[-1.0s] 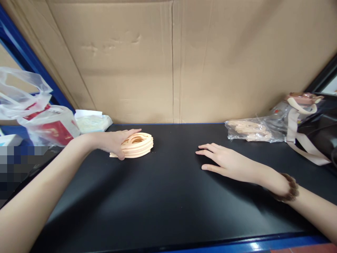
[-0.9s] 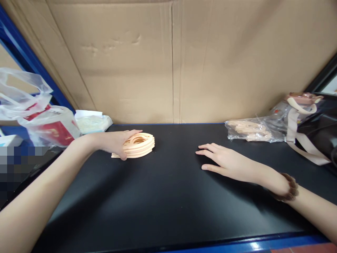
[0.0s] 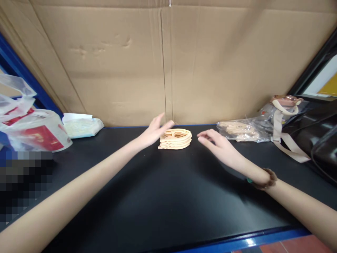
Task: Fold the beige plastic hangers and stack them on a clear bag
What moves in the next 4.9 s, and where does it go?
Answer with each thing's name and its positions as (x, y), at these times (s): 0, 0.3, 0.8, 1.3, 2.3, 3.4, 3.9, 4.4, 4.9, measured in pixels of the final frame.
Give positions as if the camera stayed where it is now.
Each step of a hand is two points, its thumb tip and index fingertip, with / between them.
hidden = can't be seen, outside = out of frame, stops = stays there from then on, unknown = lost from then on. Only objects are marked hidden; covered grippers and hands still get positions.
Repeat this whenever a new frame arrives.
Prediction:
clear plastic bag: (243, 130) (243, 130) (243, 130) (241, 130) (198, 198) (181, 184) (179, 192) (176, 185) (180, 177)
left hand: (171, 127)/(164, 115) (146, 127)/(153, 129) (150, 128)/(159, 128) (189, 179)/(187, 162) (177, 183)/(182, 163) (162, 186)/(162, 152) (158, 157)/(158, 166) (152, 151)/(157, 156) (160, 185)/(155, 197)
right hand: (198, 140)/(196, 138) (199, 129)/(192, 125) (197, 130)/(192, 123) (231, 140)/(223, 128) (220, 168)/(215, 171) (187, 195)/(173, 171) (189, 210)/(169, 179) (188, 200)/(173, 165) (190, 194)/(177, 160)

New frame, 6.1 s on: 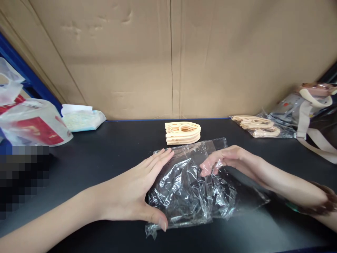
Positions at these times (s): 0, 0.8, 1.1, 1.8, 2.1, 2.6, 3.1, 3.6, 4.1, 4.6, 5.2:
beige folded plastic hanger: (182, 127) (182, 127) (182, 127) (181, 126) (186, 124) (255, 148) (216, 163) (207, 164) (190, 163) (177, 165) (176, 164)
right hand: (214, 155)/(203, 175) (219, 178)/(213, 172) (216, 145)/(223, 164) (187, 141)/(181, 116) (191, 136)/(185, 112) (258, 157)/(246, 125) (223, 175)/(218, 124) (226, 170)/(217, 129) (209, 167)/(210, 128) (211, 170)/(205, 131) (221, 137)/(217, 120)

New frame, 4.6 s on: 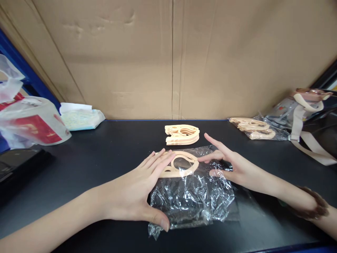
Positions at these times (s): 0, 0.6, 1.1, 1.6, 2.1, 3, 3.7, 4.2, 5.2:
beige folded plastic hanger: (182, 131) (182, 131) (181, 131) (215, 128) (234, 167) (201, 163) (190, 161) (179, 162) (180, 161)
clear plastic bag: (193, 189) (193, 188) (193, 189) (193, 188) (192, 187) (191, 184) stops
right hand: (210, 171)/(205, 133) (219, 139)/(216, 122) (182, 144)/(178, 112) (213, 137)/(209, 102) (239, 176)/(215, 131) (204, 176)/(199, 129) (207, 169)/(201, 129) (198, 167)/(197, 132) (194, 169)/(194, 134)

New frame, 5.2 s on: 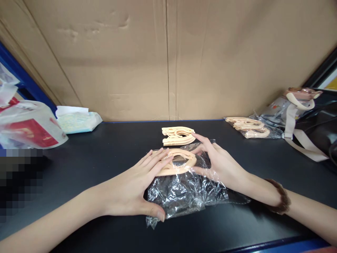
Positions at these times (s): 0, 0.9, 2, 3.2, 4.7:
beige folded plastic hanger: (179, 133) (179, 133) (209, 129) (206, 180) (194, 187)
right hand: (190, 168)/(190, 135) (203, 131)/(198, 118) (206, 136)/(210, 109) (213, 197)/(192, 147) (215, 189)/(194, 145)

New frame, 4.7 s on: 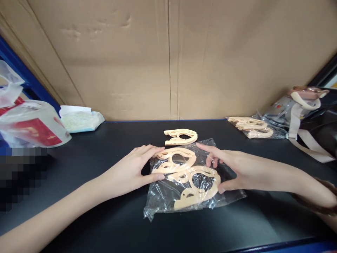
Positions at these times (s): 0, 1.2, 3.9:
beige folded plastic hanger: (196, 187) (182, 188) (175, 192)
left hand: (165, 176)/(165, 149) (167, 212)/(172, 151) (165, 157)/(165, 158)
right hand: (217, 189)/(196, 145) (204, 193)/(191, 149) (191, 131)/(187, 122)

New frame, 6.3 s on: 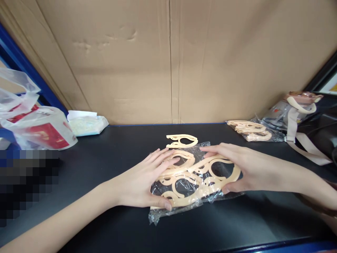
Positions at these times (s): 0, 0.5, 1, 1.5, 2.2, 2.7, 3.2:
beige folded plastic hanger: (216, 174) (204, 183) (194, 187) (183, 188) (180, 189) stops
right hand: (223, 190)/(199, 150) (227, 193)/(199, 152) (216, 194)/(193, 153) (204, 198)/(185, 158) (214, 186)/(192, 153) (208, 150)/(205, 140) (179, 147)/(174, 133)

